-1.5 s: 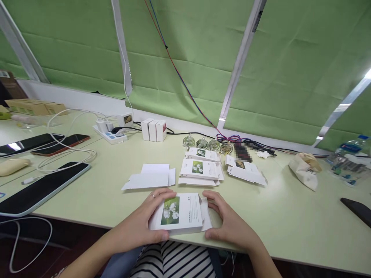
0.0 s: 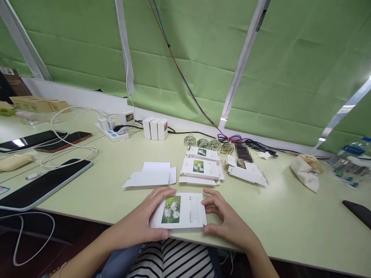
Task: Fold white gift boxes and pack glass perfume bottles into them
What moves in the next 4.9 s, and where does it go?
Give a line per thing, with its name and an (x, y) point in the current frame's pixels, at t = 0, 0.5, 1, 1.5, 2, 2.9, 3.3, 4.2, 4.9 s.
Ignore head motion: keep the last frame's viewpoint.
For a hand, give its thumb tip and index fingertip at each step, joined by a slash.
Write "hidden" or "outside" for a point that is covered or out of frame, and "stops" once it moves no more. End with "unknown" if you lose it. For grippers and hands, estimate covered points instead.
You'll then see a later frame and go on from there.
white gift box with flower print: (180, 212) (180, 212) (179, 218) (255, 213) stops
plain white cardboard insert: (152, 175) (152, 175) (152, 175) (152, 176) (155, 188) (183, 216) (183, 217) (180, 214) (178, 215)
right hand: (203, 231)/(203, 209) (205, 224)/(203, 207) (194, 248)/(193, 198) (271, 225)/(268, 200) (219, 214)/(214, 200) (203, 209)/(201, 195) (202, 210)/(199, 198) (193, 245)/(194, 198) (194, 240)/(195, 197)

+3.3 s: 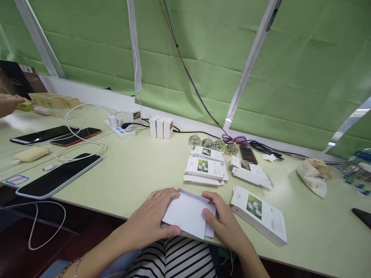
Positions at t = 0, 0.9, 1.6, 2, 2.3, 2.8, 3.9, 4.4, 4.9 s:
white gift box with flower print: (259, 214) (259, 214) (259, 214) (259, 214) (259, 214) (259, 214) (249, 209) (240, 207) (240, 205)
left hand: (179, 231)/(179, 197) (178, 226)/(176, 188) (177, 230)/(177, 194) (177, 231)/(180, 196) (177, 232)/(180, 195) (176, 232)/(180, 196) (176, 231)/(180, 196) (176, 231)/(180, 196) (172, 235)/(176, 189)
right hand: (206, 208)/(203, 196) (196, 241)/(198, 196) (198, 236)/(199, 195) (199, 233)/(199, 195) (197, 235)/(199, 195) (195, 236)/(198, 193) (243, 223)/(247, 182) (247, 229)/(228, 193) unknown

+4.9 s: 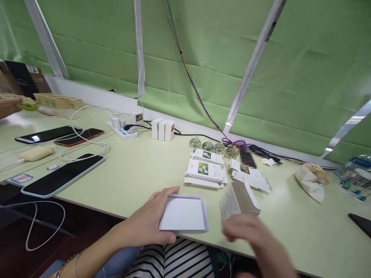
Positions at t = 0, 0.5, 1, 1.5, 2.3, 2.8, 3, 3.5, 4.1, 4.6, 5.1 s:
plain white cardboard insert: (184, 214) (181, 215) (180, 210) (176, 207) (182, 202) (180, 201) (181, 202) (184, 202) (183, 202) stops
left hand: (173, 236)/(178, 191) (171, 233)/(176, 190) (172, 229)/(176, 189) (166, 226)/(169, 189) (166, 205)/(166, 179) (155, 198)/(164, 190) (158, 199)/(167, 190) (164, 196)/(170, 193) (169, 213)/(172, 200) (170, 209)/(169, 201) (160, 207)/(164, 185)

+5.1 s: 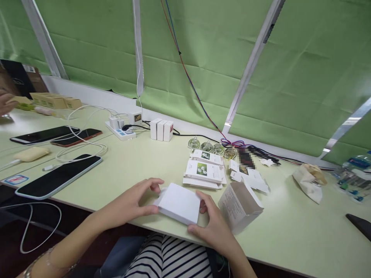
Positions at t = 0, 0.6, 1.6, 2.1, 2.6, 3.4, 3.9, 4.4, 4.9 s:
white gift box with flower print: (239, 208) (239, 208) (237, 207) (234, 209) (232, 210) (230, 211) (235, 210) (238, 216) (233, 209)
plain white cardboard insert: (179, 203) (172, 204) (173, 204) (218, 178) (230, 182) (235, 195) (237, 198) stops
left hand: (158, 208)/(163, 185) (182, 237)/(189, 203) (184, 241)/(192, 218) (240, 205)/(233, 178) (243, 212)/(231, 179) (241, 198)/(247, 186) (243, 208)/(234, 192) (260, 225)/(257, 182) (253, 209)/(248, 185)
right hand: (192, 227)/(196, 192) (183, 241)/(192, 191) (250, 221)/(244, 174) (239, 226)/(234, 174) (229, 225)/(232, 174) (224, 226)/(230, 175) (244, 219)/(242, 174) (261, 214)/(253, 173) (242, 221)/(243, 176)

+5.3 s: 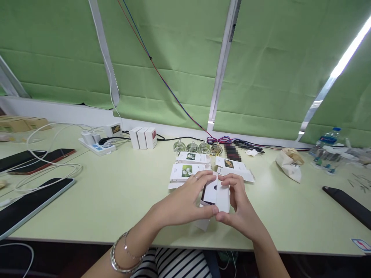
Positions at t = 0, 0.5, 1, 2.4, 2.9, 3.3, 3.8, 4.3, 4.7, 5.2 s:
white gift box with flower print: (210, 208) (208, 208) (207, 207) (228, 200) stops
plain white cardboard insert: (211, 194) (206, 192) (207, 192) (227, 190) stops
round glass perfume bottle: (180, 147) (180, 147) (180, 147) (180, 147) (180, 147) (178, 147) (161, 181) (176, 215) stops
left hand: (219, 211)/(218, 177) (219, 212)/(212, 183) (214, 217)/(206, 183) (210, 195)/(213, 175) (172, 145)/(172, 141) (180, 143)/(179, 141) (160, 183)/(166, 178) (177, 192)/(180, 188) (181, 156)/(184, 152) (180, 155)/(180, 152)
right hand: (215, 213)/(221, 187) (219, 206)/(223, 193) (208, 218)/(219, 191) (229, 209)/(238, 173) (262, 199)/(278, 172) unknown

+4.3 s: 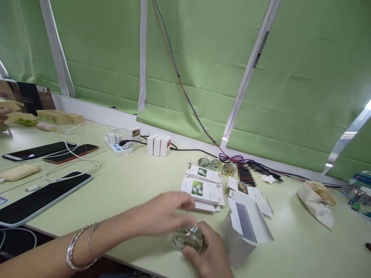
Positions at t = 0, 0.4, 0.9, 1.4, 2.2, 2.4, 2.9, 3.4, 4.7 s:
round glass perfume bottle: (188, 239) (186, 236) (187, 233) (189, 234) (194, 235) (194, 235) (193, 234) (194, 235) (190, 238)
left hand: (189, 210)/(193, 205) (193, 169)/(197, 164) (192, 167)/(192, 164) (192, 204)/(194, 205) (194, 228)/(193, 226) (193, 225)/(191, 219) (192, 228)/(190, 222) (189, 226)/(188, 204) (190, 225)/(192, 223)
right hand: (183, 245)/(189, 240) (180, 247)/(186, 239) (181, 245)/(188, 239) (184, 247)/(187, 237) (185, 247)/(185, 233) (186, 247)/(186, 233) (186, 246)/(186, 235) (188, 245)/(195, 211) (190, 245)/(185, 218)

